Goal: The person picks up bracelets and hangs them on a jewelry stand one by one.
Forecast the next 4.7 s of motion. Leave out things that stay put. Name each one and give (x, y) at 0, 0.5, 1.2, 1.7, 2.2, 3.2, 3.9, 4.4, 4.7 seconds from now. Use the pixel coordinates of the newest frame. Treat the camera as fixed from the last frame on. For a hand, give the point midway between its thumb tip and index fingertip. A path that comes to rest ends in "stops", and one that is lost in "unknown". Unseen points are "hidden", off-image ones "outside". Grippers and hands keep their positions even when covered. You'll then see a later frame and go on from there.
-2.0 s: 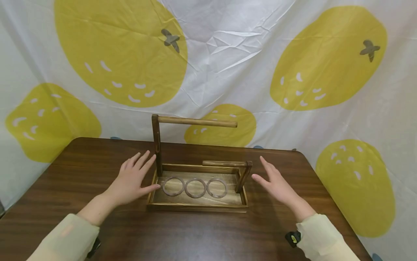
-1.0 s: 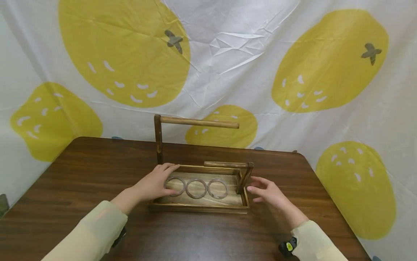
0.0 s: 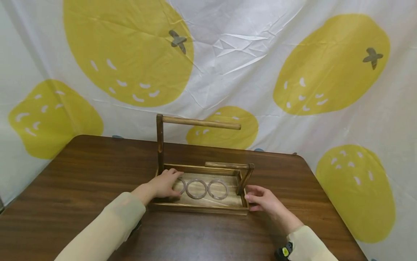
pale translucent bangle: (176, 187) (176, 187) (176, 186) (179, 176) (182, 172) (189, 167) (195, 165) (198, 163) (201, 162)
left hand: (186, 181) (186, 183) (186, 182) (188, 175) (190, 170) (196, 164) (201, 162) (205, 161) (208, 159)

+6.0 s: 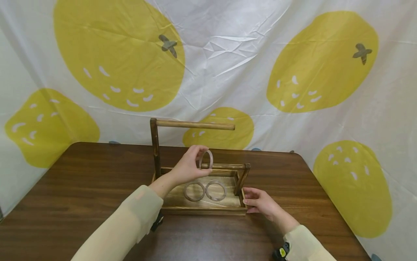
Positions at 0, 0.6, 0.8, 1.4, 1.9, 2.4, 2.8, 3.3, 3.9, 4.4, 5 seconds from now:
pale translucent bangle: (206, 160) (210, 158) (214, 158) (220, 157) (225, 158) (229, 159) (231, 163) (232, 165) (232, 167) (231, 171) (231, 171)
left hand: (212, 158) (217, 157) (219, 157) (226, 157) (231, 157) (234, 159) (235, 162) (235, 164) (234, 167) (232, 161) (214, 158)

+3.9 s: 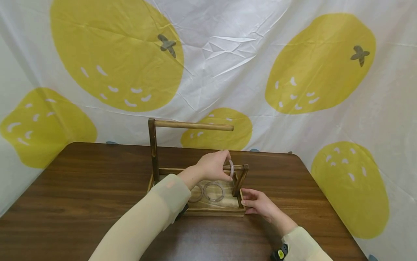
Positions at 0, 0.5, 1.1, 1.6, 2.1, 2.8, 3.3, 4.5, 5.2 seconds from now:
left hand: (232, 168) (231, 162) (212, 159) (206, 165) (203, 176) (202, 187) (202, 187) (196, 186) (197, 180)

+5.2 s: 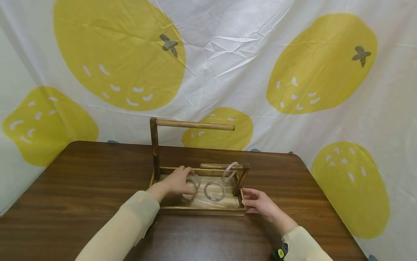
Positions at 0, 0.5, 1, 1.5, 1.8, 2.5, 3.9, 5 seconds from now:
pale translucent bangle: (191, 183) (189, 178) (189, 175) (189, 173) (188, 172) (188, 169) (198, 165) (204, 165)
left hand: (198, 179) (196, 177) (196, 173) (196, 171) (196, 169) (195, 167) (204, 162) (208, 163)

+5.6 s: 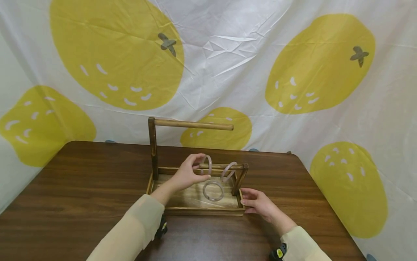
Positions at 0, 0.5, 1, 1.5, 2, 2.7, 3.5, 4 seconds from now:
pale translucent bangle: (206, 165) (209, 166) (212, 165) (214, 165) (216, 167) (218, 171) stops

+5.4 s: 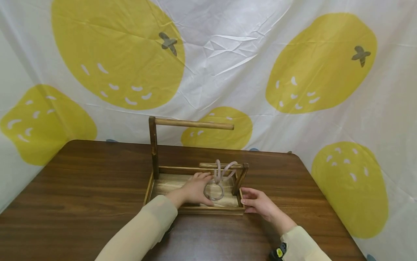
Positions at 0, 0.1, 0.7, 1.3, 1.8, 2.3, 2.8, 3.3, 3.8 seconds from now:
pale translucent bangle: (214, 191) (214, 191) (214, 191) (210, 193) (204, 192) (200, 189) (197, 186) (193, 179) (188, 174)
left hand: (217, 186) (218, 186) (220, 188) (217, 189) (211, 186) (206, 183) (203, 181) (200, 176) (196, 173)

